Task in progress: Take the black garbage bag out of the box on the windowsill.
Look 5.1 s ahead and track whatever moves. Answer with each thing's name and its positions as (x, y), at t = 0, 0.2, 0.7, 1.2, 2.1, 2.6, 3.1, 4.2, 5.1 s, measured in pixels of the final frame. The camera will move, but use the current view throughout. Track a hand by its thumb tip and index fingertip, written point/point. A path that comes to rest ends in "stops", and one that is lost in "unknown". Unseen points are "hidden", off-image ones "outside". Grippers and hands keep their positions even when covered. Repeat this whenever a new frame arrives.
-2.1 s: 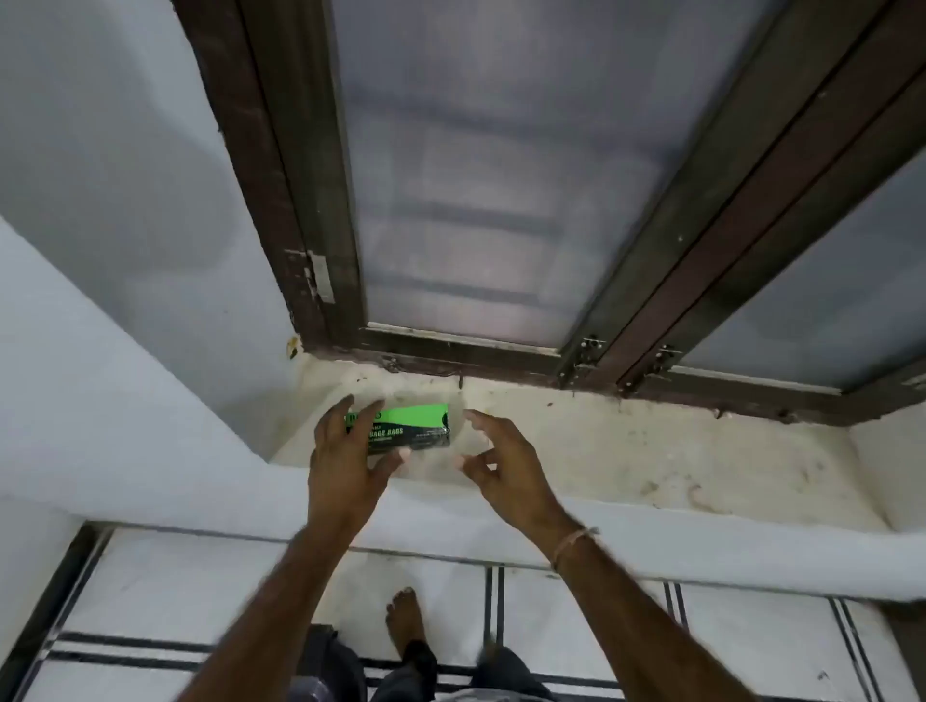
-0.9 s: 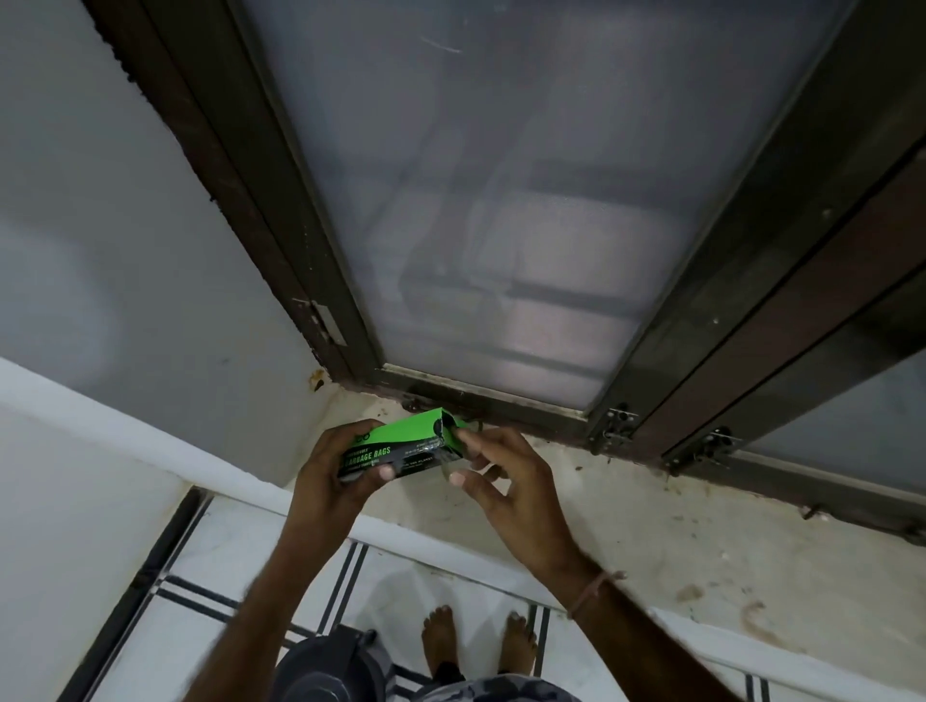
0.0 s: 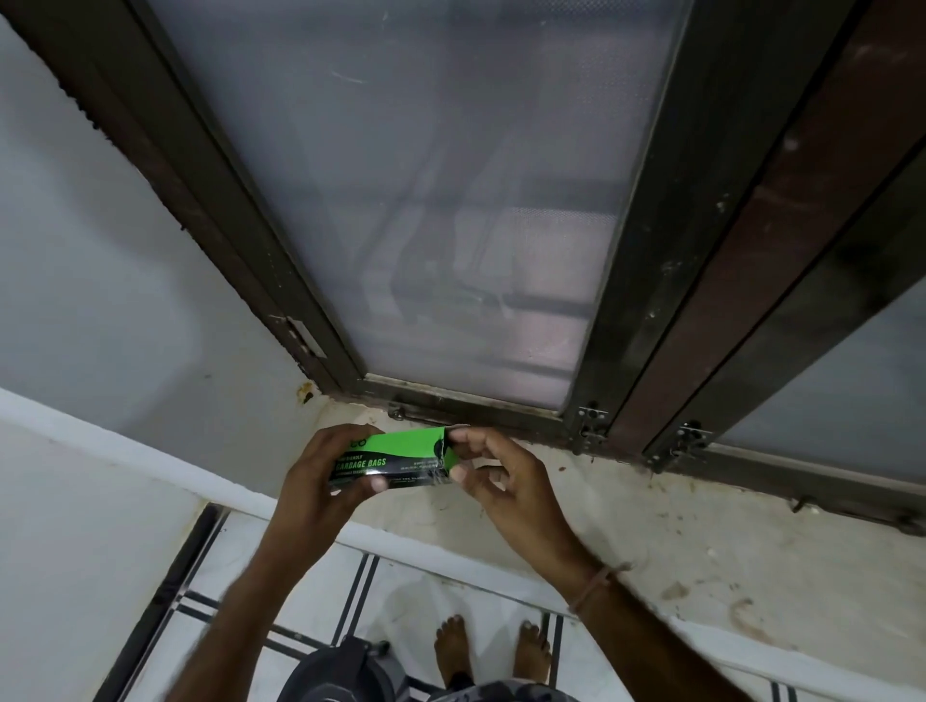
green and black garbage bag box: (388, 457) (387, 457) (415, 431) (381, 448) (354, 468) stops
roll of black garbage bags: hidden hidden hidden (472, 470) (389, 513) (348, 559) (318, 568) (325, 585) (327, 591)
black garbage bag: hidden hidden hidden hidden hidden (415, 549) (382, 554) (378, 568) (384, 576)
left hand: (384, 479)/(376, 437) (383, 479)/(375, 437) (404, 454)/(405, 399) (366, 476)/(371, 425) (376, 476)/(402, 467) (352, 503)/(393, 497) (325, 511)/(365, 500) (320, 517)/(373, 516) (318, 516)/(373, 521)
right hand: (456, 464)/(453, 435) (469, 456)/(461, 431) (458, 462)/(461, 417) (481, 480)/(483, 458) (406, 489)/(414, 506) (468, 489)/(440, 493) (406, 501)/(395, 514) (391, 518)/(385, 532) (365, 550)/(381, 559)

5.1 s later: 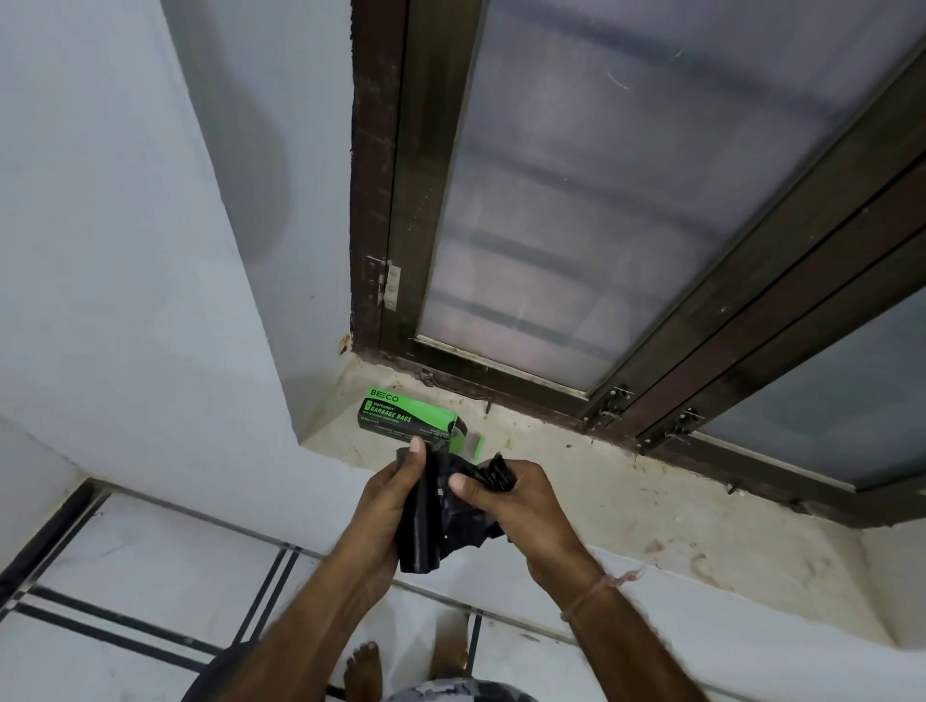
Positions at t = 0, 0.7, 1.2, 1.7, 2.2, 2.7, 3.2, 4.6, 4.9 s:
green and black garbage bag box: (408, 418) (408, 418) (408, 418) (408, 418) (416, 420) (409, 408) (418, 421) (437, 447) (437, 447)
roll of black garbage bags: (417, 511) (432, 514) (386, 503) (438, 468) (510, 434) (496, 451) (502, 444) hidden hidden
black garbage bag: (472, 501) (484, 504) (518, 484) (487, 501) (550, 468) (544, 467) (548, 458) (542, 467) (543, 488)
left hand: (422, 439)/(454, 455) (421, 441)/(472, 458) (393, 433)/(396, 471) (429, 427)/(429, 430) (428, 459)/(421, 407) (423, 436)/(416, 391) (431, 450)/(429, 406) (453, 468)/(441, 426) (449, 470)/(440, 426)
right hand: (454, 477)/(458, 490) (479, 454)/(446, 471) (515, 443)/(502, 459) (441, 490)/(449, 472) (525, 440)/(523, 428) (512, 456)/(506, 440) (516, 446)/(512, 432) (511, 457)/(511, 439) (550, 435)/(518, 442)

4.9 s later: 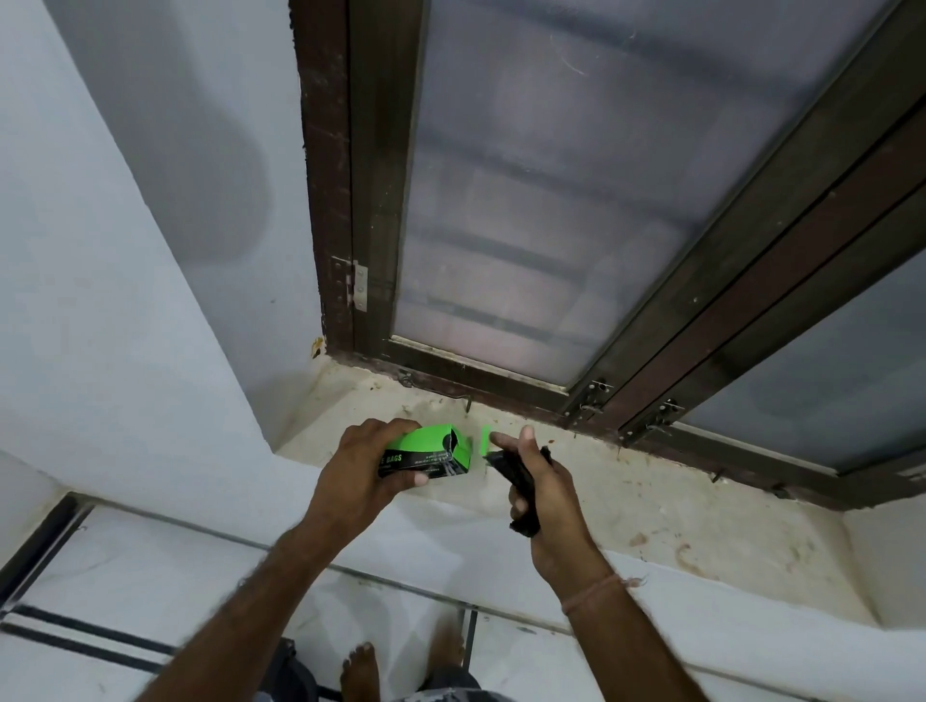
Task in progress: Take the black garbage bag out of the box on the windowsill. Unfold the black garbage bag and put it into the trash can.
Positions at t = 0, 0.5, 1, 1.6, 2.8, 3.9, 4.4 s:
black garbage bag: (521, 488) (506, 460) (491, 461) (466, 550) outside hidden hidden
left hand: (425, 474)/(416, 428) (440, 478)/(432, 432) (415, 458)/(417, 411) (465, 495)/(459, 524) outside unknown
right hand: (527, 434)/(496, 441) (472, 458)/(477, 445) (465, 462)/(465, 440) (492, 480)/(436, 490) outside outside unknown

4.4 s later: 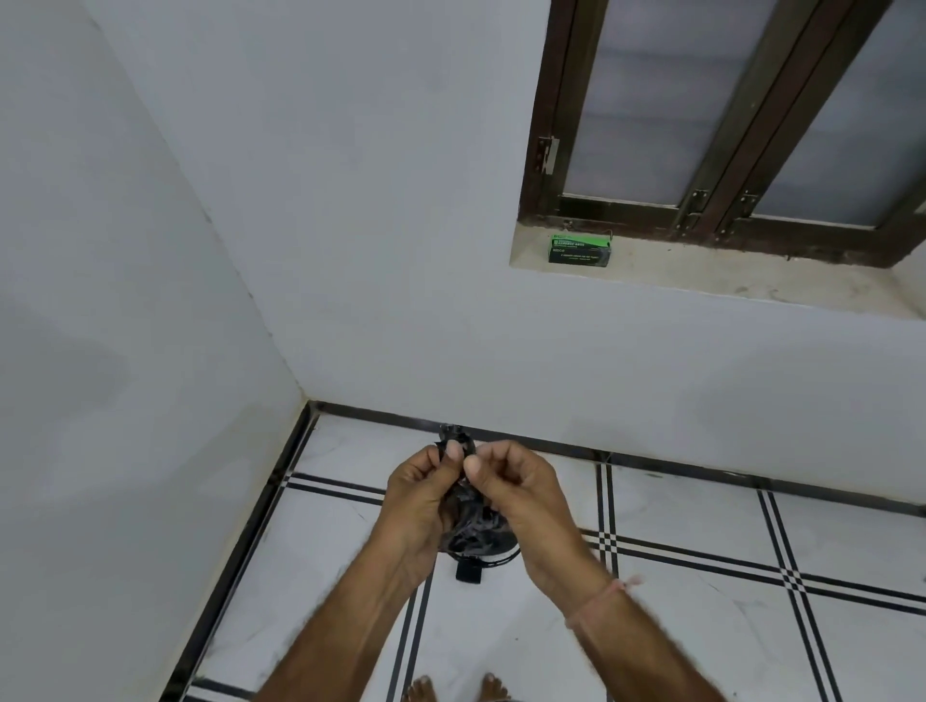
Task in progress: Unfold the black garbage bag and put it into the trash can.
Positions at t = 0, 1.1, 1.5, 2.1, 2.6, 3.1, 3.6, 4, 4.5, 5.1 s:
black garbage bag: (466, 499) (521, 537) (510, 537) (477, 527) (487, 514) (495, 527) (477, 517) (484, 522) (478, 527) (470, 522)
left hand: (467, 444)/(475, 464) (523, 485)/(521, 493) (506, 485)/(509, 498) (459, 472)/(485, 485) (395, 478)/(439, 498) (428, 490)/(452, 530) (361, 477)/(405, 491) (342, 493)/(389, 509) (366, 493)/(396, 498) (387, 481)/(429, 509)
right hand: (464, 461)/(467, 466) (529, 445)/(522, 466) (535, 431)/(539, 440) (492, 478)/(494, 494) (547, 490)/(529, 474) (574, 445)/(558, 442) (570, 468)/(557, 460) (588, 461)/(572, 460) (594, 445)/(561, 464) (529, 470)/(512, 493)

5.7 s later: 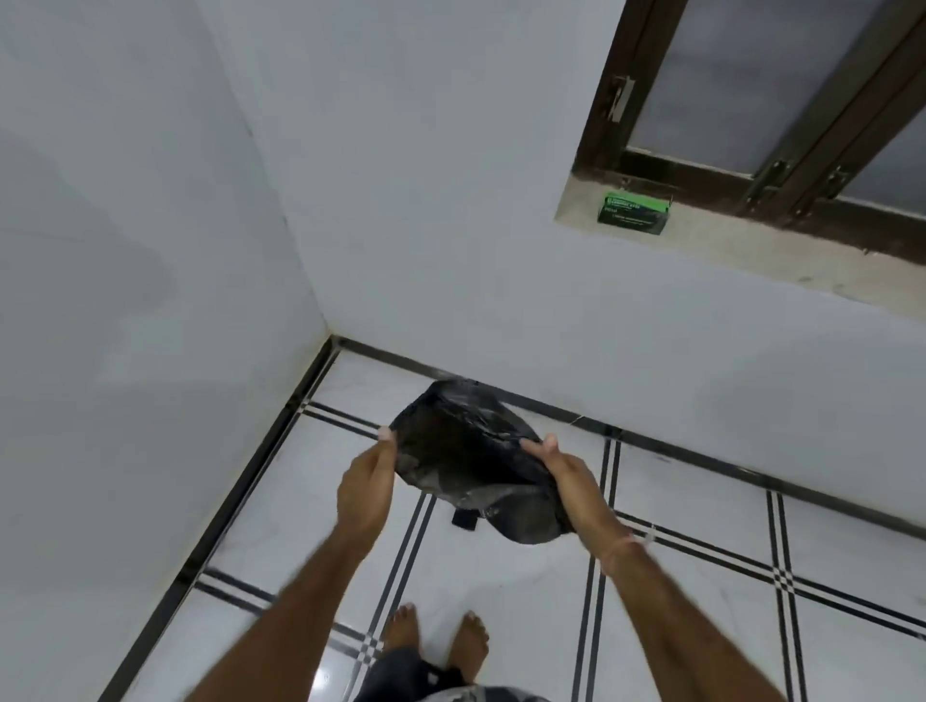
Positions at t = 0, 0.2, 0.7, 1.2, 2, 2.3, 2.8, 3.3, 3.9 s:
black garbage bag: (475, 460) (467, 474) (420, 451) (345, 361) (389, 329) (450, 376) (465, 433) (471, 443) (482, 441)
left hand: (383, 431)/(407, 445) (357, 416)/(364, 426) (319, 401)/(343, 406) (255, 287)/(289, 304) (329, 296)/(340, 298) (397, 354)/(404, 354) (436, 413)/(430, 411) (463, 433)/(454, 417) (458, 430)/(450, 426)
right hand: (543, 435)/(517, 449) (560, 411)/(528, 419) (558, 396)/(518, 410) (459, 313)/(421, 335) (476, 300)/(450, 312) (516, 358)/(494, 370) (515, 419)/(500, 431) (500, 422)/(483, 431) (517, 433)/(526, 433)

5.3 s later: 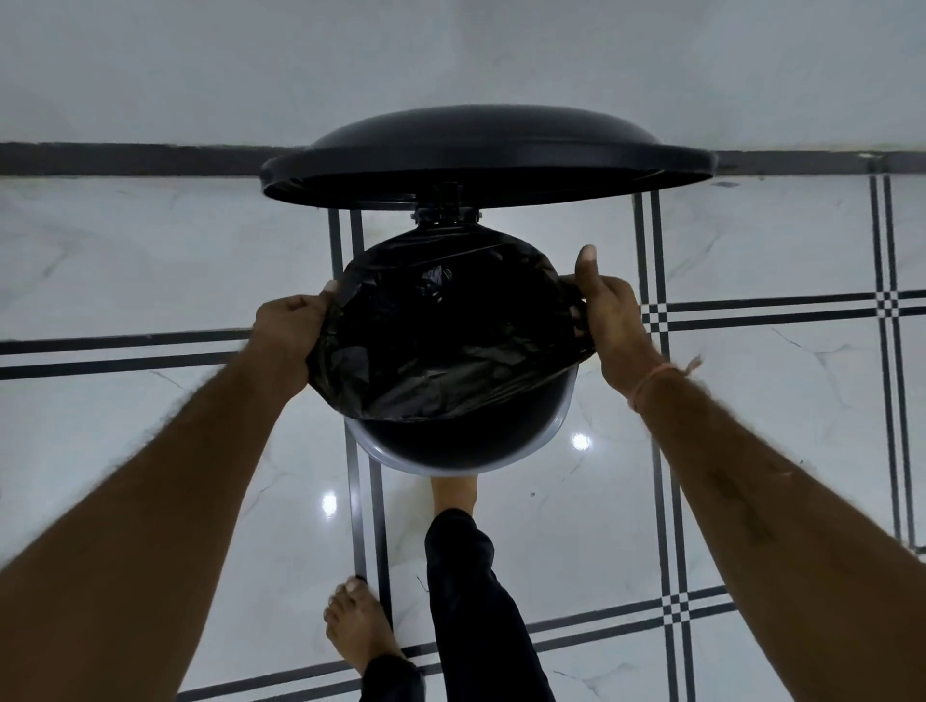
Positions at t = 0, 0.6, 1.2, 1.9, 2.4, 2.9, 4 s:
black garbage bag: (451, 326) (461, 328) (457, 341) (457, 358) (460, 348) stops
left hand: (337, 280)/(337, 310) (336, 373)/(337, 384) (340, 395)/(345, 414) (357, 423)/(366, 434) (372, 426)/(374, 434) (364, 411)/(366, 424) (353, 411)/(368, 414)
right hand: (583, 244)/(543, 300) (598, 335)/(568, 347) (557, 400)/(554, 403) (511, 456)/(472, 453) (556, 449)/(500, 466) (555, 441)/(535, 438) (565, 421)/(561, 434)

